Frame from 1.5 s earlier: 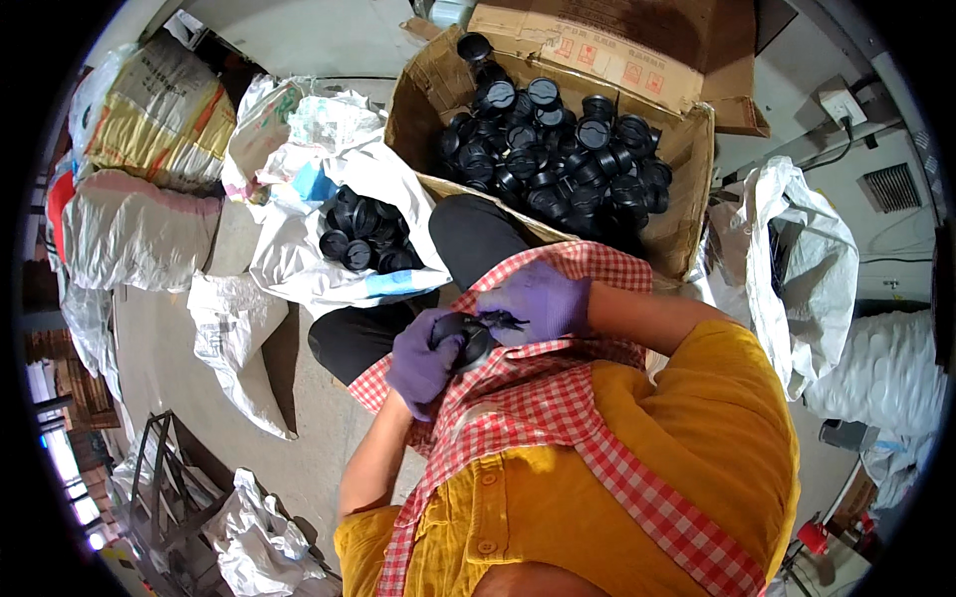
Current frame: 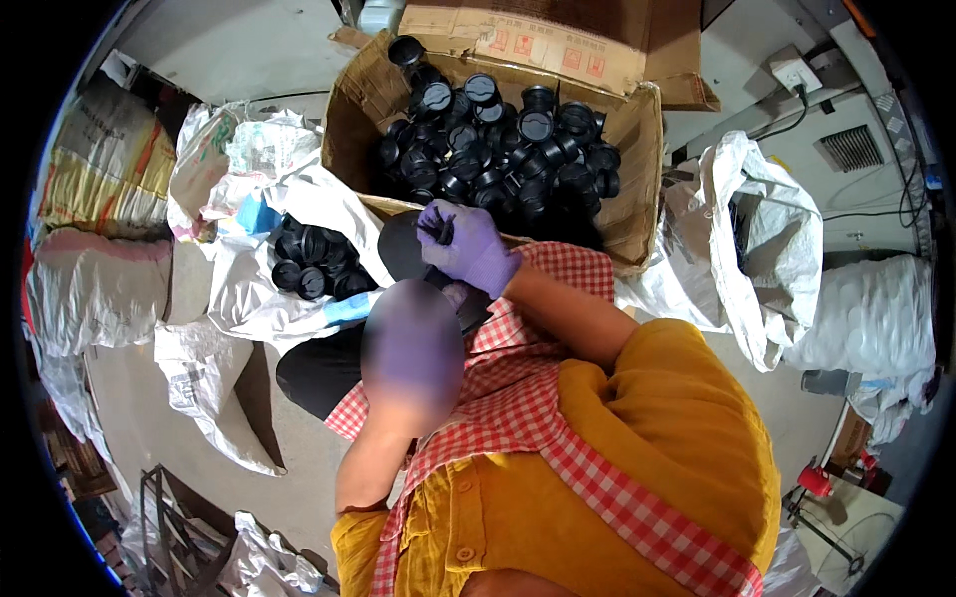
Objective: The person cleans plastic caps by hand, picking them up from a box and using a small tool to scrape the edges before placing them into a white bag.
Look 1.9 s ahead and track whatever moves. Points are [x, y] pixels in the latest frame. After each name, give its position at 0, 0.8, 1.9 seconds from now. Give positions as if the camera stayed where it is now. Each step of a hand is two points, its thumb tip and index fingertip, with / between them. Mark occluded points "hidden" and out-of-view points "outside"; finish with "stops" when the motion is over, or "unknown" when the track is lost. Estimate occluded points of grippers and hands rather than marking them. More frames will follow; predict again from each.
black plastic cap: [465, 304] [309, 277] hidden
small black plastic scrap: [444, 230] [776, 162] hidden
left hand: [454, 331]/[457, 296] [325, 293]/[299, 267] [341, 284]/[334, 266]
right hand: [424, 244]/[426, 228] [743, 136]/[750, 130] [552, 165]/[582, 134]

